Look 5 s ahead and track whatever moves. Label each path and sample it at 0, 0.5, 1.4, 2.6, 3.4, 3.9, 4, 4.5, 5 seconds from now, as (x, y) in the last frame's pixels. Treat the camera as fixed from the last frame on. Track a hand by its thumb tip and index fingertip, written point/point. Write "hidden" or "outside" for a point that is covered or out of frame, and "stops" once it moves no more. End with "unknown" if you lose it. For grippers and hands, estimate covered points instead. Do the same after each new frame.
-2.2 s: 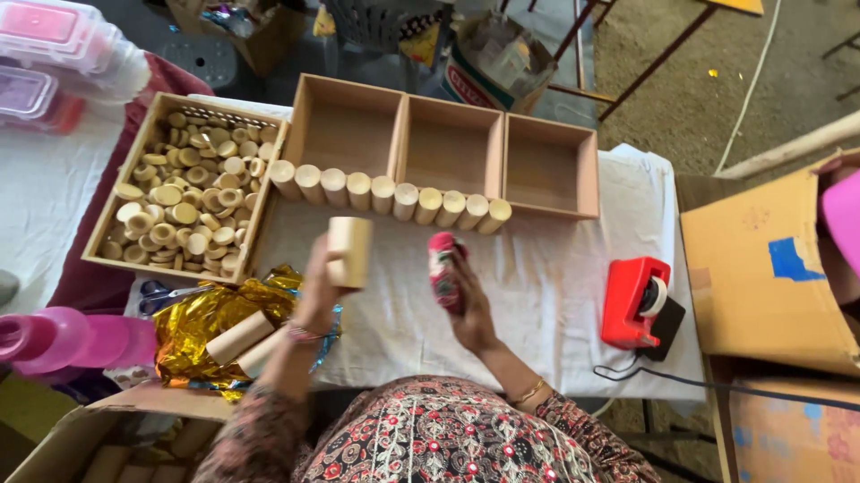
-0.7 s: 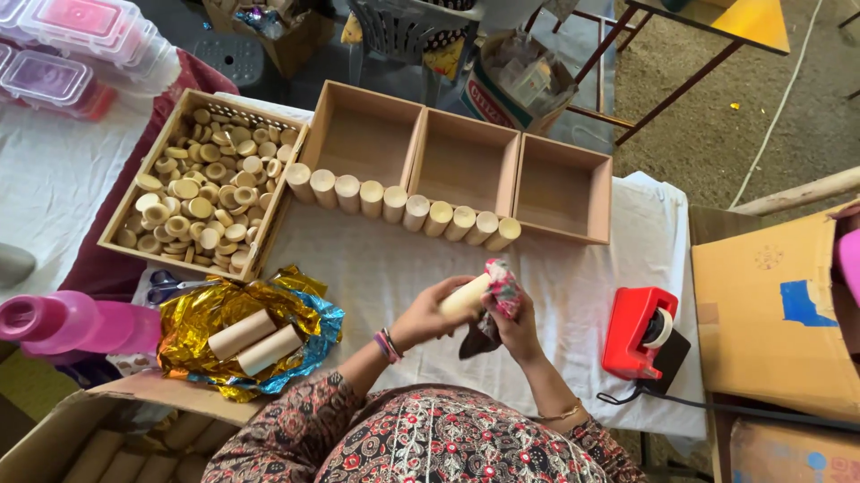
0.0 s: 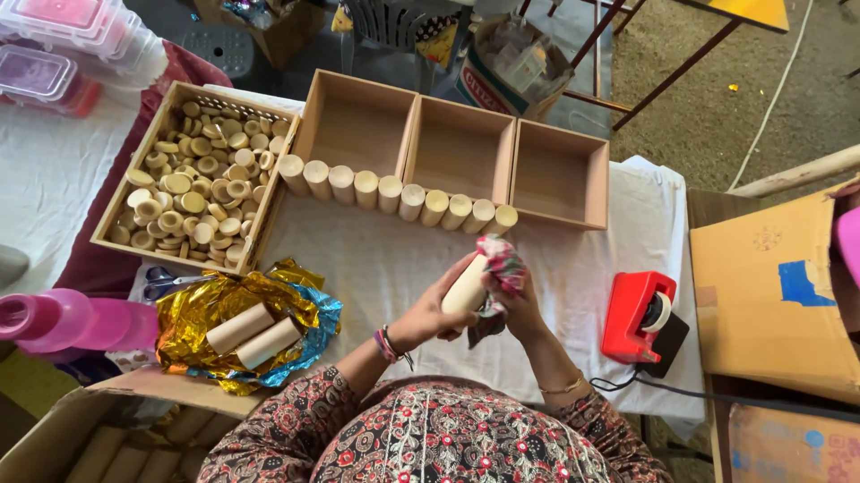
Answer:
pink patterned cloth: (501, 272) (505, 269) (497, 264) (487, 261) (495, 258) (486, 256) (487, 257) (508, 255) (507, 255)
right hand: (482, 271)/(483, 264) (492, 270)/(492, 254) (483, 268)/(479, 249) (475, 264)/(485, 250) (480, 256)/(481, 254) (473, 254)/(481, 247) (472, 256)/(478, 251) (493, 256)/(492, 252) (494, 256)/(490, 249)

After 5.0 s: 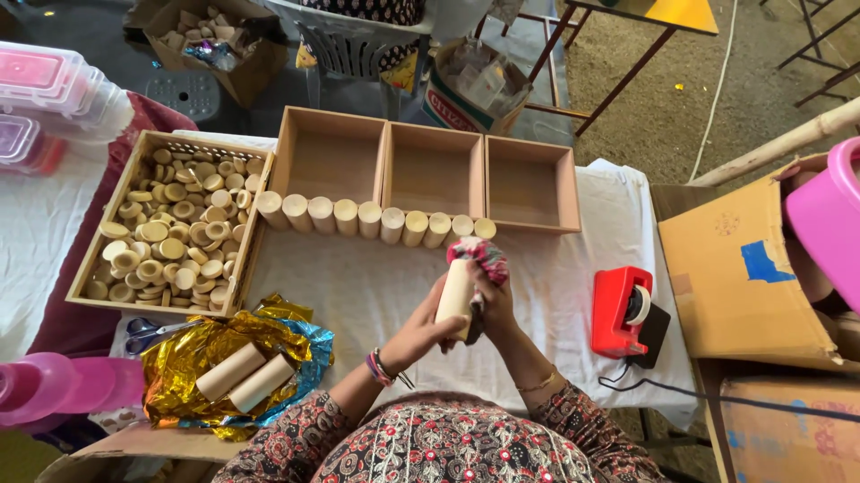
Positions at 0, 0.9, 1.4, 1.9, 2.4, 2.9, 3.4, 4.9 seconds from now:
pale wooden cylinder: (456, 295) (412, 264) (429, 294) (431, 293) (429, 294) (436, 289) (432, 289) (434, 297)
pink patterned cloth: (482, 263) (445, 293) (453, 304) (462, 292) (453, 299) (462, 293) stops
left hand: (462, 324)/(457, 268) (421, 259)/(398, 246) (425, 267)/(410, 269) (405, 264)/(401, 258) (421, 268)/(419, 287) (421, 273)/(421, 281) (413, 265)/(418, 271) (413, 272)/(421, 265)
right hand: (470, 266)/(466, 260) (422, 316)/(435, 280) (435, 322)/(432, 288) (441, 320)/(434, 295) (439, 318)/(442, 293) (438, 308)/(450, 283) (436, 309)/(439, 291) (440, 325)/(433, 298)

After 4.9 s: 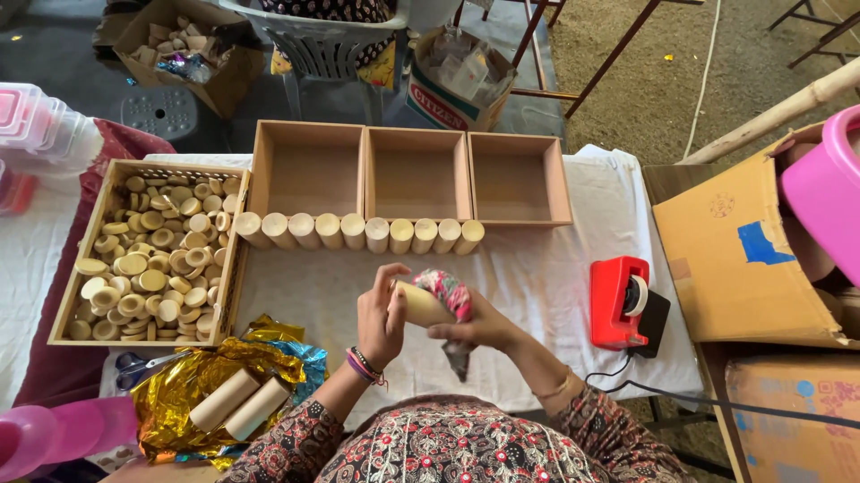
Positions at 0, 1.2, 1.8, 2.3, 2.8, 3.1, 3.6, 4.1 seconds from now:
pale wooden cylinder: (423, 306) (440, 298) (437, 306) (401, 277) (450, 302) (448, 294) (446, 304) (424, 303)
pink patterned cloth: (451, 299) (466, 299) (465, 308) (427, 303) (473, 270) (483, 271) (476, 289) (447, 307)
left hand: (399, 284)/(407, 275) (349, 94)/(331, 78) (375, 102)/(388, 81) (413, 286)/(417, 276) (459, 322)/(446, 285) (447, 333)/(433, 290) (443, 321)/(431, 296) (395, 290)/(417, 303)
right hand: (431, 334)/(423, 305) (451, 326)/(452, 297) (450, 334)/(453, 300) (418, 338)/(424, 291) (460, 272)/(459, 268) (459, 290)/(465, 277) (471, 288)/(463, 282) (435, 320)/(445, 293)

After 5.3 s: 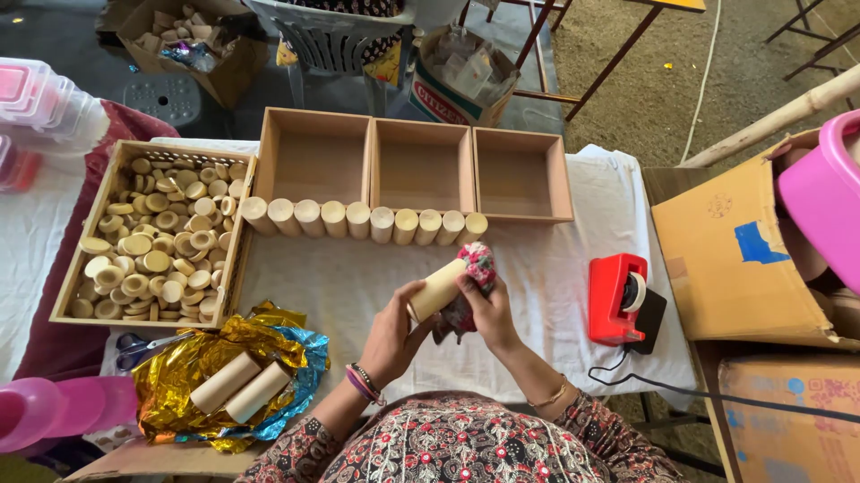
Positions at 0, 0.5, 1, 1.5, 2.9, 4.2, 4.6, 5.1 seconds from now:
pale wooden cylinder: (438, 288) (437, 284) (424, 291) (414, 292) (439, 304) (442, 306) (439, 305) (442, 298)
pink patterned cloth: (476, 271) (476, 273) (457, 281) (449, 289) (468, 278) (465, 271) (464, 263) (453, 270)
left hand: (433, 314)/(417, 283) (422, 296)/(419, 282) (409, 293)/(413, 285) (390, 291)/(394, 284) (445, 319)/(434, 281) (454, 339)/(441, 270) (450, 336)/(442, 272) (456, 337)/(439, 277)
right hand: (462, 278)/(460, 274) (455, 286)/(461, 271) (448, 294)/(453, 269) (432, 307)/(437, 290) (456, 284)/(453, 284) (443, 290)/(453, 274) (448, 277)/(448, 265) (435, 282)/(441, 267)

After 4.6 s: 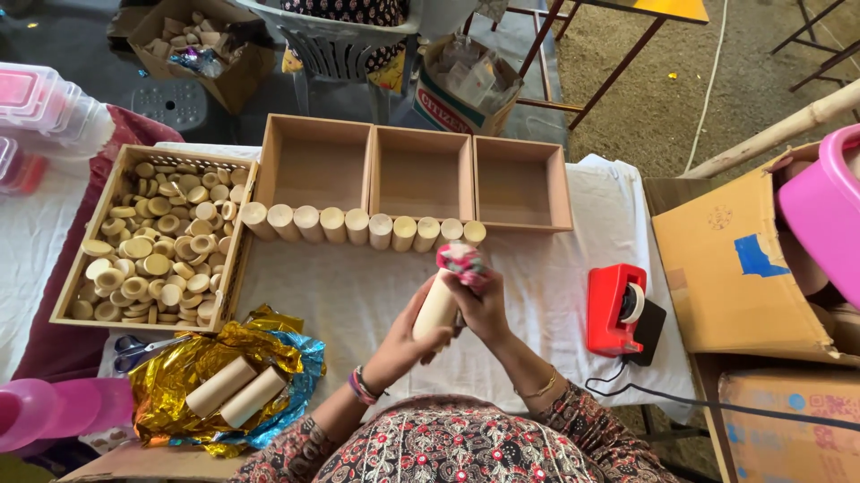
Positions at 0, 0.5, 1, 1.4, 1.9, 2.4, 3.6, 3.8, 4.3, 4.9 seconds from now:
pale wooden cylinder: (437, 307) (439, 300) (437, 298) (393, 276) (397, 275) (412, 295) (417, 317) (435, 307) (428, 307) (427, 310)
pink patterned cloth: (462, 266) (451, 272) (457, 255) (417, 293) (423, 294) (436, 300) (435, 315) (462, 299) (446, 300) (439, 304)
left hand: (447, 338)/(440, 274) (453, 339)/(437, 279) (438, 298)/(420, 255) (393, 268)/(386, 264) (400, 264)/(392, 272) (407, 275)/(398, 286) (413, 281)/(408, 298) (426, 290)/(419, 290) (417, 284)/(420, 292) (423, 286)/(412, 281)
right hand: (446, 279)/(446, 268) (432, 284)/(439, 270) (453, 274)/(449, 277) (403, 328)/(409, 290) (401, 334)/(411, 291) (422, 337)/(422, 311) (427, 358)/(429, 329) (455, 317)/(446, 295) (443, 329)/(446, 296) (433, 351)/(433, 314)

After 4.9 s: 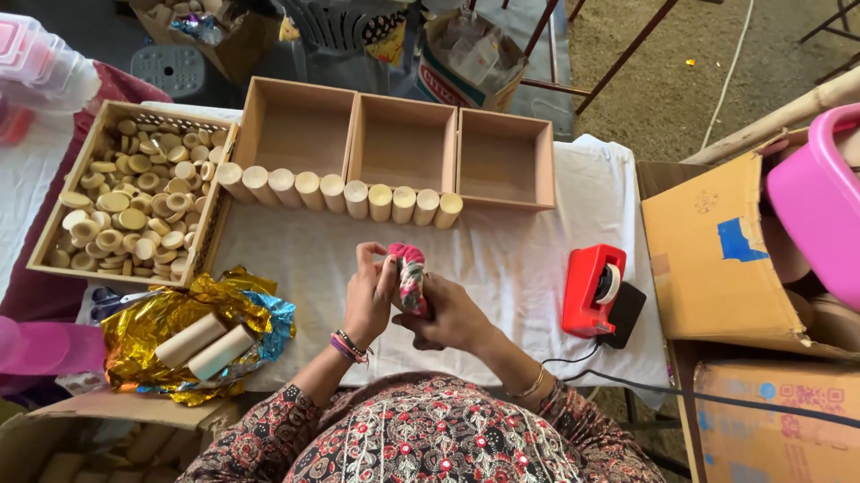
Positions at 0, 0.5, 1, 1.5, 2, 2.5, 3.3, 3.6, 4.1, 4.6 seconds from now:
pale wooden cylinder: (395, 282) (392, 266) (402, 266) (405, 267) (413, 268) (430, 266) (412, 288) (423, 262) (399, 273) (384, 282)
pink patterned cloth: (408, 276) (413, 265) (419, 260) (427, 263) (437, 261) (454, 242) (428, 254) (449, 241) (426, 276) (419, 298)
left hand: (392, 257)/(383, 252) (395, 245)/(383, 248) (398, 254)/(392, 259) (398, 253)/(399, 258) (397, 254)/(403, 256) (437, 290)/(412, 272) (412, 270)/(401, 238) (428, 300)/(425, 264) (371, 256)/(383, 267) (353, 252)/(367, 262)
right hand: (399, 322)/(401, 286) (400, 304)/(406, 274) (406, 298)/(407, 278) (412, 298)/(409, 275) (426, 287)/(410, 263) (479, 252)/(455, 241) (422, 251)/(417, 255) (445, 224)/(441, 222) (403, 296)/(413, 268) (434, 277)/(417, 272)

